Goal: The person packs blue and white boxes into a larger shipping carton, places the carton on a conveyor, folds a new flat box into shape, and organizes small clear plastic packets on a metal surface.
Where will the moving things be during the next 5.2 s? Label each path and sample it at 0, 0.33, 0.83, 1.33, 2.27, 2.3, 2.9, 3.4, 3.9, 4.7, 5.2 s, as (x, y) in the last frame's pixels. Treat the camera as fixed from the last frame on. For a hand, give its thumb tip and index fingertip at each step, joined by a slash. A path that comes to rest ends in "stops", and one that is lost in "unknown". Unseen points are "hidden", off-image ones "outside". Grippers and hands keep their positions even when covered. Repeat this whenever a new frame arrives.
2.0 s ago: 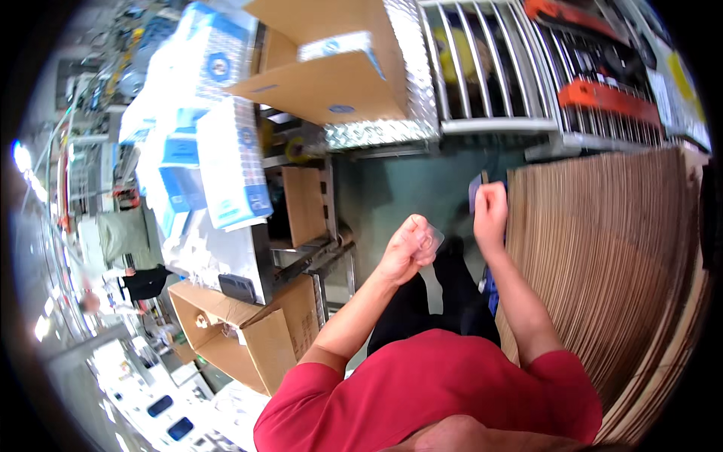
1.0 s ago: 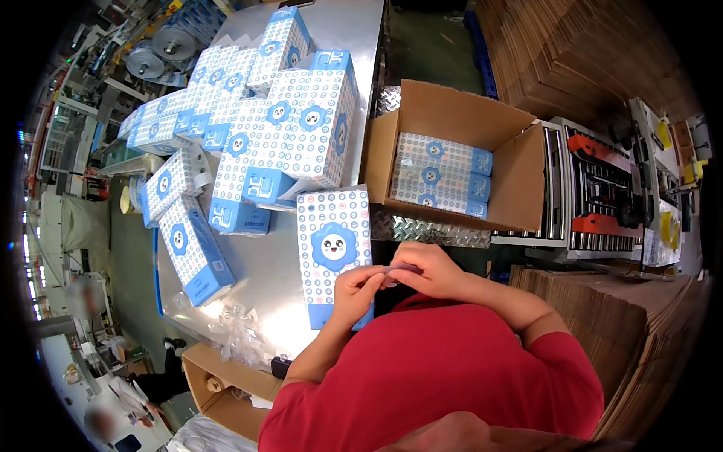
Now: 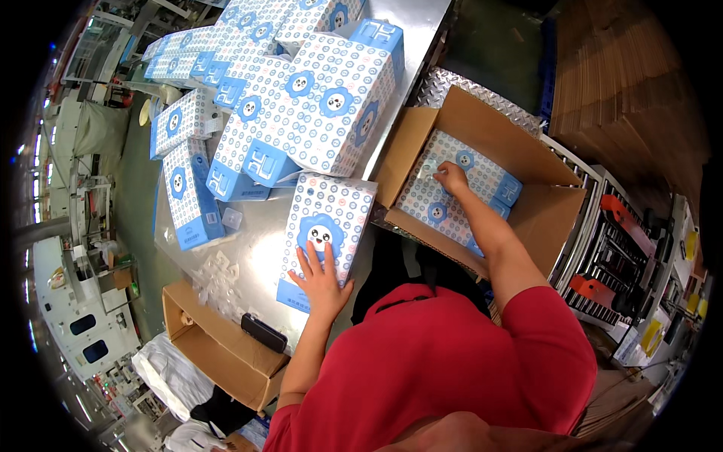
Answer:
blue and white tissue pack: (325, 240) (325, 240) (313, 241) (276, 237) (258, 256) (263, 248) (543, 232) (463, 232) (461, 238) stops
blue and white tissue pack: (350, 99) (350, 99) (350, 99) (344, 90) (460, 71) (529, 61) (623, 211) (500, 192) (486, 202) stops
blue and white tissue pack: (290, 107) (290, 107) (290, 107) (290, 107) (290, 107) (290, 107) (290, 107) (290, 107) (327, 132) (393, 107) (603, 178)
left hand: (351, 283)/(326, 244) (346, 275)/(324, 244) (312, 270)/(311, 268) (285, 255)/(266, 222) (265, 299)/(215, 274) (267, 302)/(217, 274) (448, 226)/(501, 178) (426, 206)/(412, 198) (311, 173)/(302, 155) (332, 138)/(350, 116) (463, 189)/(476, 174)
right hand: (435, 174)/(438, 172) (434, 183)/(439, 187) (380, 178)/(383, 175) (373, 122)/(323, 97) (528, 145)/(508, 82) (580, 137)/(554, 81) (635, 241)/(633, 216) (510, 228)/(506, 179) (379, 168)/(401, 125) (413, 74)/(421, 61) (569, 257)/(597, 206)

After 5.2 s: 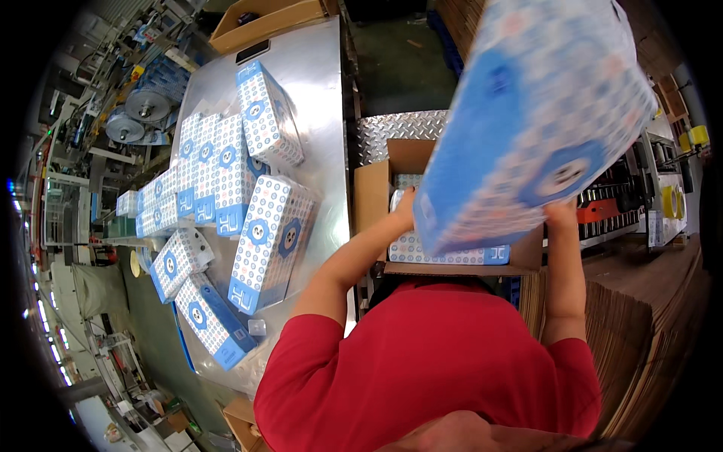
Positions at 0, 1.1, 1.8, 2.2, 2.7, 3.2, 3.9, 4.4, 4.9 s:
brown shipping carton: (441, 215) (471, 214) (496, 194) (516, 190) (631, 147) (650, 158) (663, 215) (663, 215) hidden
blue and white tissue pack: (531, 130) (463, 182) (463, 182) hidden hidden hidden hidden hidden hidden
left hand: (436, 209)/(440, 192) (400, 218)/(392, 214) (491, 139)/(492, 118) (435, 203)/(416, 187) (542, 164)/(523, 152) (574, 161)/(563, 161) (393, 235)/(387, 226) (440, 253)/(439, 249) (524, 187)/(532, 177)
right hand: (539, 208)/(540, 155) (495, 242)/(500, 197) (512, 221)/(545, 201) (521, 194)/(531, 191) (586, 161)/(593, 150) (574, 217)/(576, 215) unknown

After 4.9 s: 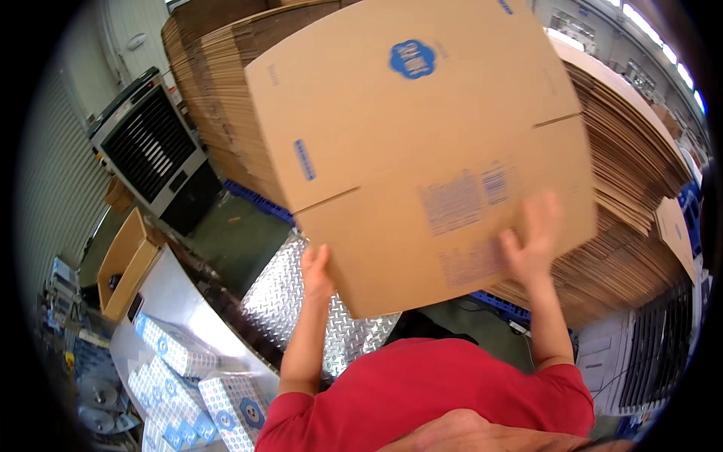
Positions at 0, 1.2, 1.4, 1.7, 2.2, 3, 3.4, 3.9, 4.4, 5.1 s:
brown shipping carton: (424, 158) (347, 264) (349, 274) (308, 304) (305, 322) (351, 266) (337, 284) (347, 278) (329, 309) (310, 316)
blue and white tissue pack: (235, 411) (235, 411) (235, 411) (235, 411) (235, 411) (235, 411) (235, 411) (235, 411) (257, 426) (283, 424)
left hand: (324, 247)/(324, 235) (293, 307)/(288, 310) (301, 310)/(295, 320) (237, 351)/(237, 368) (337, 389)/(308, 364) (337, 305)/(320, 296) (409, 252)/(400, 245) (352, 346)/(351, 348) (279, 451)/(247, 439) (192, 346)/(177, 353)
right hand: (508, 231)/(527, 199) (368, 224)/(351, 205) (408, 239)/(400, 223) (388, 247)/(389, 236) (339, 325)/(322, 331) (400, 198)/(388, 211) (387, 238)/(365, 220) (389, 234)/(375, 233) (333, 220)/(325, 212) (307, 425)/(288, 451)

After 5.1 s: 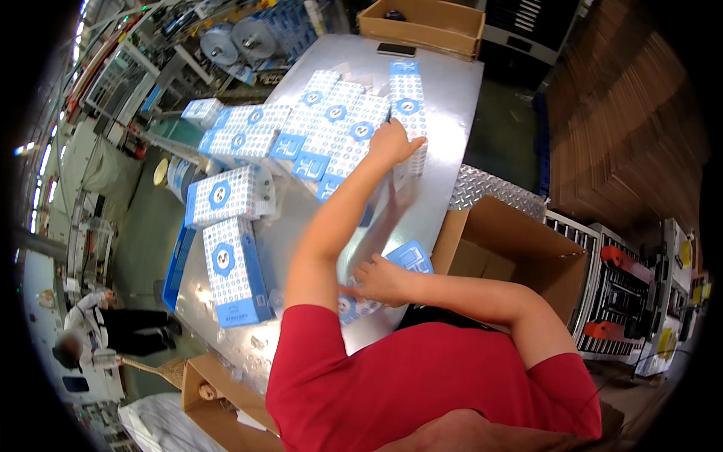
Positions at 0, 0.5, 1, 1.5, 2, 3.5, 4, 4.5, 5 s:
blue and white tissue pack: (384, 282) (558, 243) (616, 281) (619, 270) (496, 270) (492, 280) stops
blue and white tissue pack: (408, 115) (403, 189) (467, 204) (497, 313) (490, 302) (490, 302) hidden hidden hidden
blue and white tissue pack: (355, 145) (355, 145) (355, 145) (355, 145) (355, 145) (619, 229) (610, 296) (497, 271) (494, 257)
blue and white tissue pack: (329, 130) (329, 130) (329, 130) (329, 130) (329, 130) (421, 214) (478, 317) (482, 325) (489, 307)
left hand: (420, 143)/(395, 124) (382, 240)/(376, 195) (408, 232)/(416, 186) (483, 320)/(499, 298) (469, 281)/(469, 274) (393, 219)/(424, 187) (493, 328)/(505, 315) (486, 308)/(478, 301) (295, 346)/(284, 337)
right hand: (385, 300)/(343, 289) (593, 301)/(616, 250) (617, 306)/(611, 282) (611, 307)/(607, 289) (509, 287)/(493, 266) (647, 262)/(637, 237) (617, 331)/(609, 314) (496, 275)/(486, 259) (494, 287)/(489, 261)

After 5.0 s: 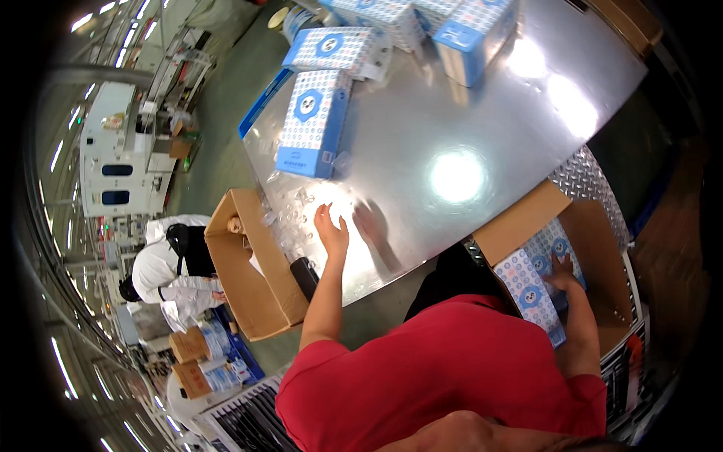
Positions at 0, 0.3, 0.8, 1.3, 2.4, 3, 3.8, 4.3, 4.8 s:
blue and white tissue pack: (477, 34) (477, 34) (477, 34) (477, 34) (477, 34) (477, 34) (477, 34) (501, 82) (513, 135)
small clear plastic packet: (342, 162) (347, 158) (339, 230) (339, 230) hidden hidden hidden hidden hidden
small clear plastic packet: hidden hidden hidden (300, 222) (485, 255) (544, 248) hidden hidden hidden
left hand: (337, 217)/(331, 203) (355, 163)/(362, 149) (321, 227)/(291, 221) (293, 225)/(286, 212) (476, 227)/(494, 234) (331, 219)/(310, 221) (531, 240)/(536, 236) (503, 115)/(486, 73) (321, 126)/(288, 112)
right hand: (541, 279)/(554, 251) (552, 259)/(555, 249) (451, 245)/(442, 225) (452, 236)/(447, 222) (506, 259)/(499, 250) (539, 253)/(544, 255) (542, 286)/(545, 278) (563, 189)/(580, 169) (507, 163)/(516, 111)

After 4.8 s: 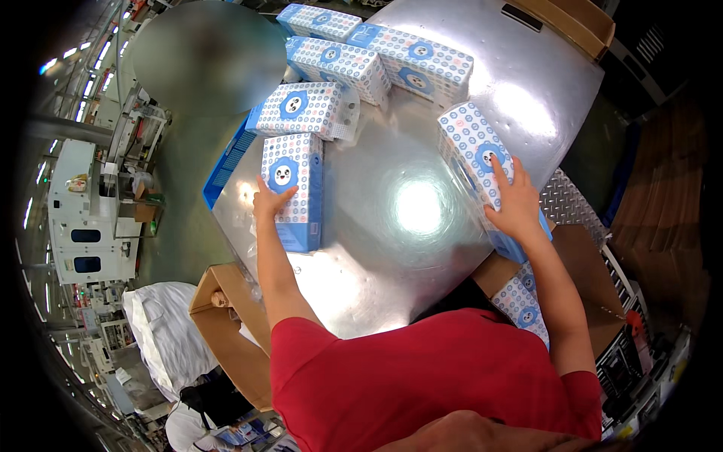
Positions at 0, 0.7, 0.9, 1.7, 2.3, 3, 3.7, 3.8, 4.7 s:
brown shipping carton: (559, 288) (559, 288) (559, 288) (559, 288) (543, 302) (565, 323) (563, 316) (568, 319) (635, 365)
blue and white tissue pack: (491, 179) (547, 216) (634, 303) (570, 283) (556, 271) (556, 271) hidden hidden hidden
blue and white tissue pack: (293, 190) (358, 194) (381, 185) (490, 261) (534, 295) (534, 295) hidden hidden hidden
left hand: (296, 192)/(259, 179) (334, 206)/(347, 173) (378, 203)/(413, 169) (527, 297)/(538, 289) (522, 241)/(520, 219) (526, 326)/(553, 311) (533, 290)/(547, 273) (537, 283)/(542, 260) (633, 339)/(634, 320)
right hand: (490, 208)/(495, 157) (582, 254)/(582, 222) (622, 332)/(627, 302) (581, 348)/(610, 323) (602, 338)/(620, 332) (540, 373)/(559, 339) (574, 331)/(585, 332) (581, 326)/(590, 326) (617, 363)/(625, 358)

